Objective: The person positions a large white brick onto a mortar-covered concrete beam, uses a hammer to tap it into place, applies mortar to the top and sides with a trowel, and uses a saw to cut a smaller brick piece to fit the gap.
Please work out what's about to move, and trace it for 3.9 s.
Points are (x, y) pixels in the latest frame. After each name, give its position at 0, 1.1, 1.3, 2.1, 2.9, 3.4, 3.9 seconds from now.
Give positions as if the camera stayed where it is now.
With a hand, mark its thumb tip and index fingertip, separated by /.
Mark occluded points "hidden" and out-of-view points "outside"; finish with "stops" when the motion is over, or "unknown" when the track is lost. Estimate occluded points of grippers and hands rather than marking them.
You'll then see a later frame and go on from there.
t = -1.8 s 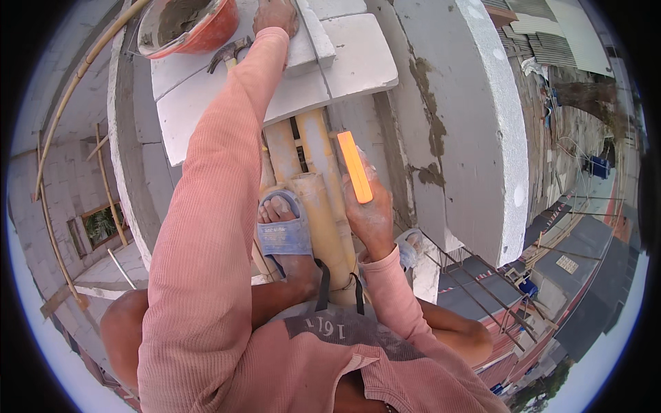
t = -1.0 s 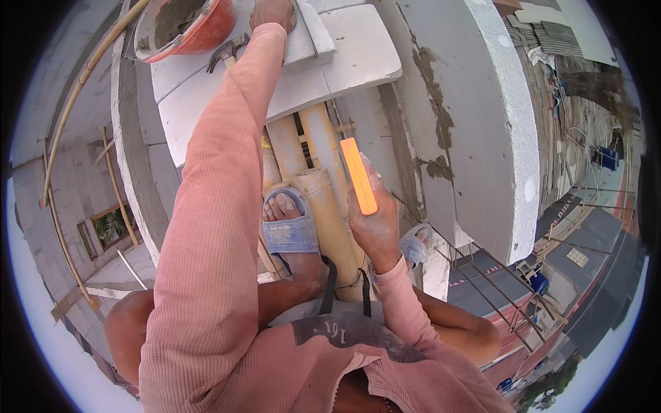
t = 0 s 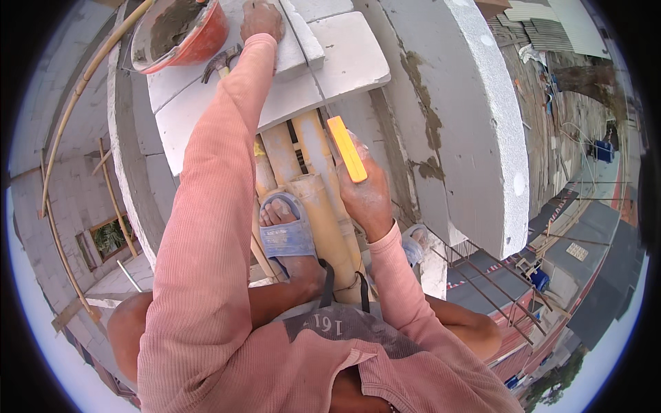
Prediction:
hand saw with orange handle: (319, 91) (336, 151) (321, 95) (327, 151) (326, 136) (332, 151) (327, 154)
left hand: (271, 23)/(268, 4) (260, 21)/(255, 1) (276, 11)/outside (260, 16)/(252, 5) (264, 21)/(255, 5) (264, 13)/(253, 2) (254, 32)/(253, 30)
right hand: (346, 171)/(352, 145) (353, 230)/(360, 197) (352, 179)/(358, 145) (355, 227)/(359, 200) (353, 210)/(357, 179) (356, 227)/(359, 201) (354, 231)/(358, 204)

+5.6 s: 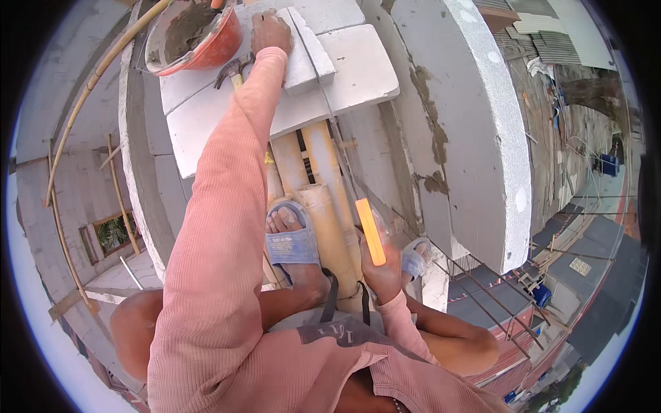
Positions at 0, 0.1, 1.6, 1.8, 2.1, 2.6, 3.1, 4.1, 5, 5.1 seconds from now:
hand saw with orange handle: (345, 157) (354, 166) (349, 112) (334, 112) (344, 109) (351, 123) (354, 125) (393, 201) (407, 197) (408, 196)
thin white brick slice: (315, 47) (315, 47) (315, 47) (315, 47) (315, 47) (315, 47) (315, 47) (315, 47) (326, 60) (320, 55)
left hand: (285, 17)/(280, 9) (287, 24)/(283, 15) (300, 19)/(294, 11) (281, 29)/(275, 18) (280, 33)/(275, 17) (282, 28)/(270, 11) (310, 30)/(297, 9) (289, 12)/outside (314, 33)/(304, 11) (309, 31)/(298, 11)
right hand: (362, 185)/(367, 157) (366, 199)/(370, 172) (364, 173)/(372, 147) (347, 185)/(357, 152) (350, 180)/(361, 147) (363, 194)/(368, 157) (365, 191)/(370, 157) (387, 290)/(407, 264) (389, 283)/(398, 267) (390, 283)/(399, 267)

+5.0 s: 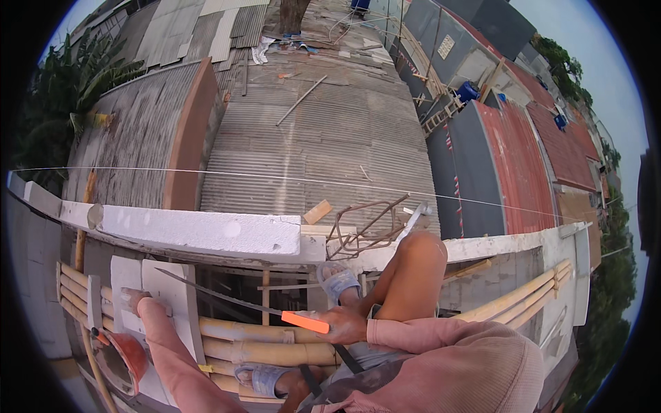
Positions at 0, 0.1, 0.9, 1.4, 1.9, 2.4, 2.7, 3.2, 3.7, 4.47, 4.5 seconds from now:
hand saw with orange handle: (243, 305) (240, 305) (237, 298) (245, 286) (218, 302) (174, 342) (162, 358) outside (171, 393) (161, 380) (161, 380)
thin white brick slice: (155, 305) (153, 305) (157, 374) (221, 380) (231, 361) stops
left hand: (141, 293)/(123, 291) (140, 294)/(124, 293) (155, 377)/(145, 360) (231, 389)/(214, 375) (232, 370)/(222, 362) (181, 390)/(195, 385) (151, 405)/(156, 373) outside (171, 393)/(171, 391) (126, 389)/(132, 377) (127, 386)/(132, 375)
right hand: (315, 335)/(306, 322) (313, 335)/(304, 322) (313, 329)/(301, 315) (323, 324)/(310, 309) (293, 338)/(276, 321) (232, 365)/(230, 364) (229, 386)/(205, 373) (229, 387)/(208, 382) (204, 351)/(193, 343) (206, 341)/(195, 328) (210, 342)/(198, 329)

